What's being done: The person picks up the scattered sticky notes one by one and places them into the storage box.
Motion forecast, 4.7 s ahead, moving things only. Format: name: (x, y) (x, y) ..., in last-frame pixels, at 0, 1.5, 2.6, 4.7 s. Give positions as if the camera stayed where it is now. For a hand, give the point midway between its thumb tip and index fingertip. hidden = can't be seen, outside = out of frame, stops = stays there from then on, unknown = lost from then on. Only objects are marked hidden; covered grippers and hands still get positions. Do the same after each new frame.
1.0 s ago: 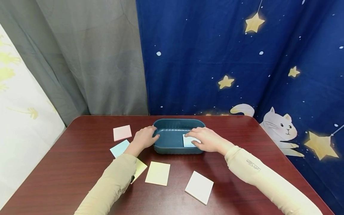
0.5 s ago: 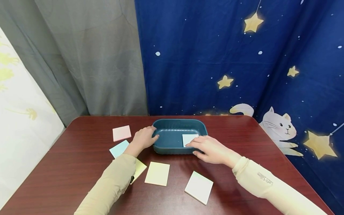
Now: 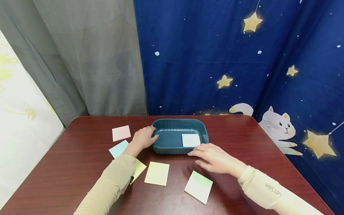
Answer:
right hand: (189, 160) (191, 176) (190, 185) (191, 184)

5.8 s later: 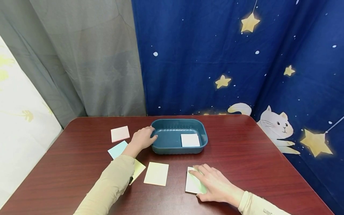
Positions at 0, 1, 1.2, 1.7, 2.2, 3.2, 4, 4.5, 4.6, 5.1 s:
pale green sticky note pad: (196, 181) (196, 177) (196, 176) (194, 174) (194, 172) (193, 151) (191, 137) (191, 133) stops
right hand: (190, 184) (190, 180) (190, 180) (190, 174) (190, 171) (193, 149) (191, 135) (190, 130) (190, 129) (190, 127)

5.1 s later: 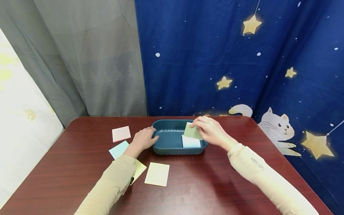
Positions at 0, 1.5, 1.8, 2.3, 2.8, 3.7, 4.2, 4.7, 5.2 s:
pale green sticky note pad: (193, 131) (192, 138) (192, 138) (192, 139) stops
right hand: (192, 127) (188, 130) (188, 129) (186, 132) (185, 133) (185, 135) (191, 129) (194, 133) (194, 141)

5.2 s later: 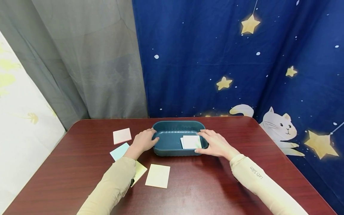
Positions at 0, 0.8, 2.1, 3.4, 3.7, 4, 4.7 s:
left hand: (154, 136) (155, 136) (163, 178) (161, 177) (162, 178) (162, 178) (166, 176)

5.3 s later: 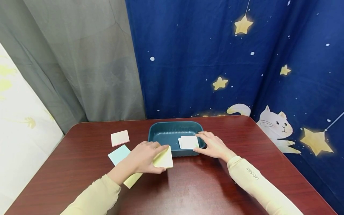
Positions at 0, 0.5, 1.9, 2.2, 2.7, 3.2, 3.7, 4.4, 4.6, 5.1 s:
yellow sticky note pad: (162, 157) (161, 145) (168, 139) (167, 141) (166, 143) stops
left hand: (164, 158) (163, 145) (168, 139) (167, 141) (166, 144) (166, 144) (165, 145) (166, 135) (162, 133) (144, 151)

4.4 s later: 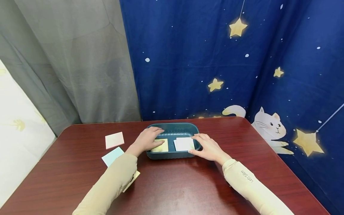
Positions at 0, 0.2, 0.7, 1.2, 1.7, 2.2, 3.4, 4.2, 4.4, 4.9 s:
yellow sticky note pad: (133, 179) (133, 179) (133, 179) (133, 179) (127, 177) (126, 178) (126, 177) (129, 164) (132, 159) (143, 146)
left hand: (161, 137) (157, 135) (139, 153) (131, 175) (130, 173) (128, 174) (127, 172) (129, 159) (132, 153) (142, 141)

